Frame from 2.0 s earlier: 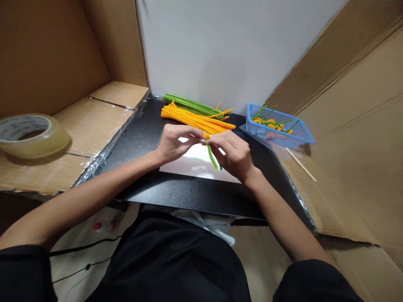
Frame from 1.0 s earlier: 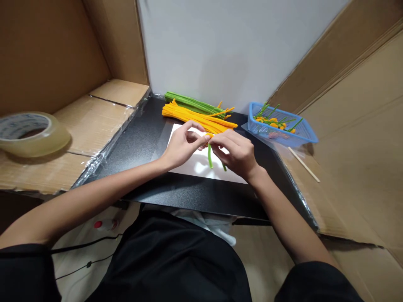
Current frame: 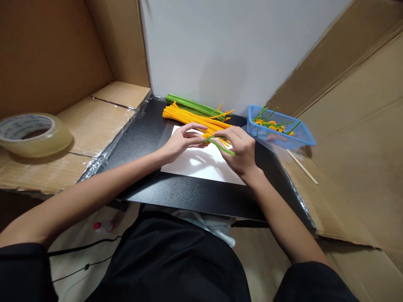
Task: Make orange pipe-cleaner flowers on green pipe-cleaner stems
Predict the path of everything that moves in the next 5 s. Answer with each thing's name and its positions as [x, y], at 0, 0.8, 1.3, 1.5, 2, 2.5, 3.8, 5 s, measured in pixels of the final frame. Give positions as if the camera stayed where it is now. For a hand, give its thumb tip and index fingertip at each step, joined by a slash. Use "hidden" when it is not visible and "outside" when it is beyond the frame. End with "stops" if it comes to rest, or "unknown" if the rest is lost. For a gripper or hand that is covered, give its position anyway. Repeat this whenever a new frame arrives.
orange pipe-cleaner flower with green stem: [212, 141] [210, 139] [211, 141] [212, 139] [212, 142] [208, 136] [207, 133] [211, 135]
left hand: [208, 140]/[207, 132] [206, 137]/[202, 132] [211, 144]/[206, 137] [210, 144]/[203, 138] [208, 147]/[204, 142] [206, 141]/[198, 140] [208, 139]/[206, 134] [212, 144]/[208, 135]
right hand: [213, 138]/[213, 138] [209, 142]/[206, 137] [213, 139]/[211, 137] [216, 139]/[213, 136] [212, 140]/[212, 139] [208, 142]/[205, 141] [210, 138]/[208, 133] [210, 138]/[210, 136]

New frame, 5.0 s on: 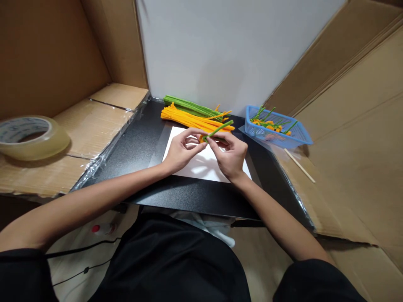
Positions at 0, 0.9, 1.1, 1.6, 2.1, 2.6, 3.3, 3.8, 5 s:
orange pipe-cleaner flower with green stem: [208, 136] [209, 136] [209, 136] [208, 135] [211, 138] [209, 141] [211, 145] [210, 142] [207, 135]
left hand: [210, 145]/[206, 136] [204, 140]/[204, 138] [204, 141]/[203, 140] [202, 143]/[203, 141] [203, 138]/[204, 141] [205, 138]/[205, 142] [205, 142]/[204, 141] [206, 141]/[204, 140] [201, 137]/[199, 136]

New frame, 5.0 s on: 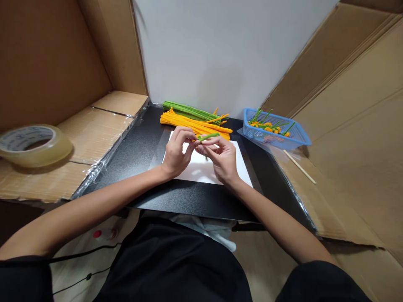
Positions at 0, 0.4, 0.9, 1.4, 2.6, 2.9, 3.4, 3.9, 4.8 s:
orange pipe-cleaner flower with green stem: [204, 138] [205, 143] [206, 146] [204, 146] [204, 144] [204, 146] [204, 144] [206, 145] [207, 146]
left hand: [198, 141]/[196, 140] [198, 141]/[199, 143] [202, 143]/[201, 144] [202, 140]/[199, 146] [206, 139]/[201, 143] [204, 141]/[200, 143] [205, 140]/[198, 141] [204, 143]/[199, 142] [205, 148]/[198, 142]

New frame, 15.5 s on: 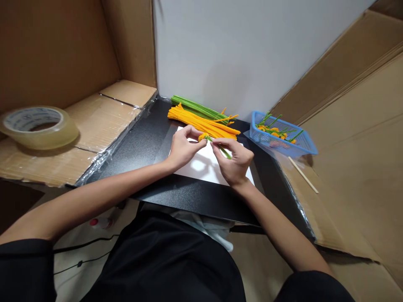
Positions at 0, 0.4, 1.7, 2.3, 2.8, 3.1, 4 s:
orange pipe-cleaner flower with green stem: [211, 140] [211, 140] [206, 147] [204, 146] [208, 143] [209, 144] [209, 146]
left hand: [209, 141]/[202, 138] [214, 140]/[212, 137] [208, 152]/[203, 147] [206, 150]/[205, 147] [210, 146]/[211, 141] [211, 146]/[211, 140] [213, 152]/[213, 146]
right hand: [215, 145]/[211, 143] [215, 150]/[206, 147] [214, 157]/[206, 155] [214, 150]/[204, 146] [213, 146]/[211, 147] [211, 147]/[211, 149] [211, 148]/[212, 156]

